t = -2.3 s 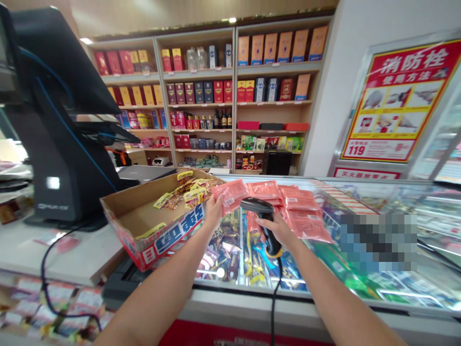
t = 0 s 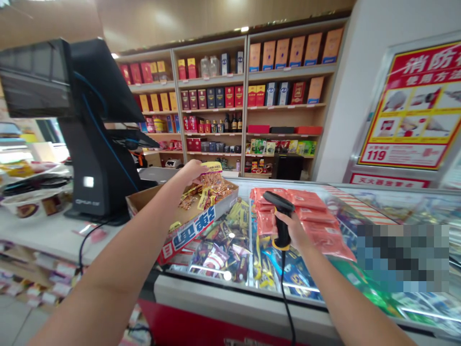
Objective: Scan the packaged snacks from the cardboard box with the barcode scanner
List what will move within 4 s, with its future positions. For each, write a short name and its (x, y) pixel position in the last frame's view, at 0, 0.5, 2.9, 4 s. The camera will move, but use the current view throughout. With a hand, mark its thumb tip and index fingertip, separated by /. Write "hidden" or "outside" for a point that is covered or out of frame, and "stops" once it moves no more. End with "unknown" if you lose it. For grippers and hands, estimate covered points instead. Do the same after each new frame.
black barcode scanner: (282, 213) (274, 222) (284, 211) (274, 222)
yellow-topped snack packet: (210, 175) (239, 201) (245, 212) (245, 212)
left hand: (212, 171)/(208, 167) (229, 199)/(229, 201) unknown
right hand: (275, 212)/(273, 213) (265, 223)/(270, 229) (276, 210)/(276, 216) (264, 224)/(270, 232)

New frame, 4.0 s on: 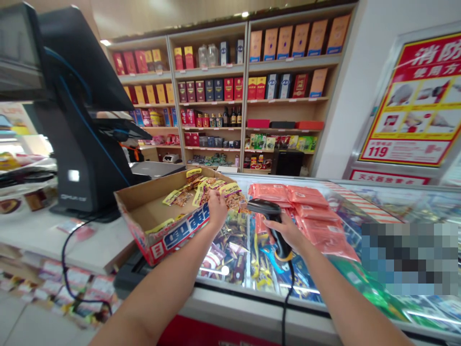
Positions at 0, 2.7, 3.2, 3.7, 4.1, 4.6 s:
black barcode scanner: (273, 220) (274, 215) (275, 215) (281, 210) (275, 217) (275, 219)
yellow-topped snack packet: (232, 196) (240, 220) stops
yellow-topped snack packet: hidden (208, 185) (216, 169) (240, 192) (236, 194) (236, 194)
left hand: (221, 194)/(220, 196) (208, 185)/(204, 182) (209, 173)/(208, 169) (235, 191)/(233, 191) (231, 195)/(232, 194) (231, 195)/(232, 195)
right hand: (263, 222)/(268, 231) (265, 216)/(269, 225) (265, 215)/(269, 224) (273, 210)/(272, 215) (265, 218)/(270, 223) (265, 220)/(271, 225)

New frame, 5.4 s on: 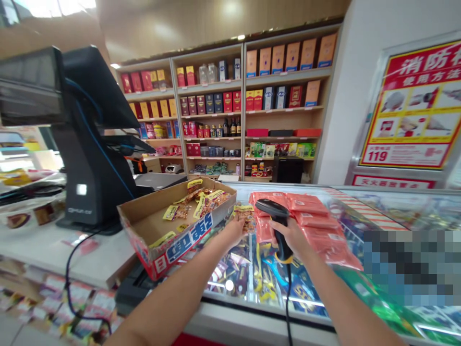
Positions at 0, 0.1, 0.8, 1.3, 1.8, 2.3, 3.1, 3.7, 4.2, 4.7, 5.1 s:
yellow-topped snack packet: hidden hidden hidden (238, 190) (238, 208) (238, 207) (236, 210) (241, 215) stops
yellow-topped snack packet: hidden hidden hidden hidden hidden hidden hidden hidden hidden (208, 194) (228, 179)
right hand: (267, 221)/(273, 232) (267, 220)/(272, 231) (267, 221)/(272, 231) (269, 221)/(271, 228) (266, 231)/(271, 234) (266, 232)/(272, 235) (271, 220)/(274, 226) (268, 220)/(272, 230) stops

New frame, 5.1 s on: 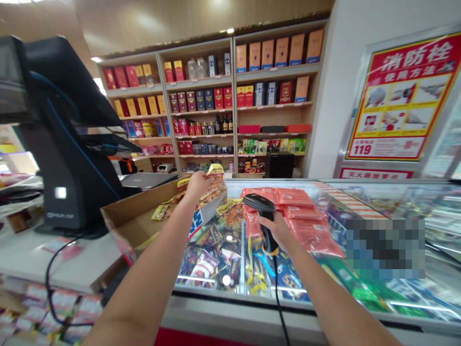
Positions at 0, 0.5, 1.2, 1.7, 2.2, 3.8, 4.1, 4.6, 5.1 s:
yellow-topped snack packet: (215, 177) (224, 198) (223, 199) (230, 209) (229, 207) (233, 206) hidden hidden hidden
yellow-topped snack packet: hidden hidden hidden hidden hidden (216, 179) (224, 201) stops
left hand: (213, 180)/(211, 181) (223, 203)/(222, 204) (223, 204)/(221, 203) (228, 212)/(226, 212) (237, 219)/(236, 217) (213, 168)/(209, 169) (230, 207)/(224, 198) stops
right hand: (255, 216)/(260, 226) (253, 222)/(260, 228) (253, 225)/(259, 231) (256, 219)/(260, 225) (255, 217)/(261, 226) (256, 216)/(261, 224) (257, 216)/(260, 221) (252, 225)/(257, 229) (252, 226)/(257, 230)

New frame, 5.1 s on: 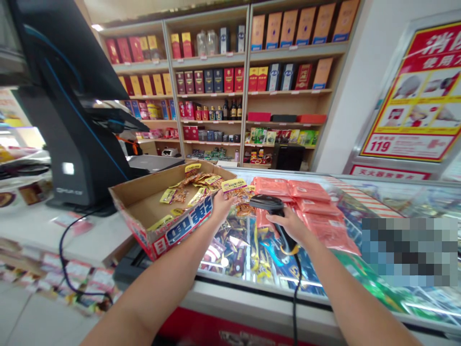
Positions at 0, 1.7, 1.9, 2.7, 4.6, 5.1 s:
black barcode scanner: (276, 214) (281, 206) (281, 207) (277, 212) (284, 204) (282, 205)
yellow-topped snack packet: (236, 190) (247, 193) (247, 193) hidden hidden hidden
yellow-topped snack packet: hidden (222, 179) (225, 181) (238, 190) (244, 209) (244, 209)
left hand: (241, 197)/(234, 188) (221, 175)/(216, 174) unknown
right hand: (266, 216)/(270, 220) (270, 206)/(275, 213) (270, 206)/(274, 212) (266, 214)/(272, 220) (272, 203)/(275, 212) (270, 204)/(275, 214)

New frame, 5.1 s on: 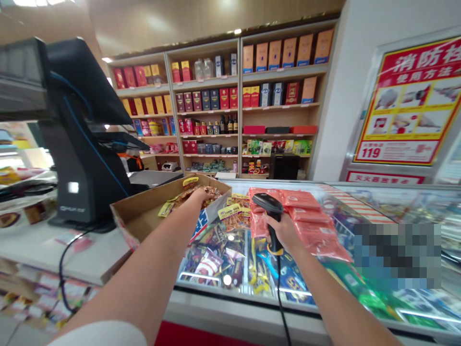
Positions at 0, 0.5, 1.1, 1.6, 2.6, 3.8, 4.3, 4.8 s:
yellow-topped snack packet: hidden (206, 190) (232, 202) (224, 197) (235, 206) (230, 225) stops
right hand: (262, 215)/(266, 224) (263, 214)/(266, 222) (263, 215)/(267, 222) (256, 225)/(262, 231) (259, 219)/(264, 228) stops

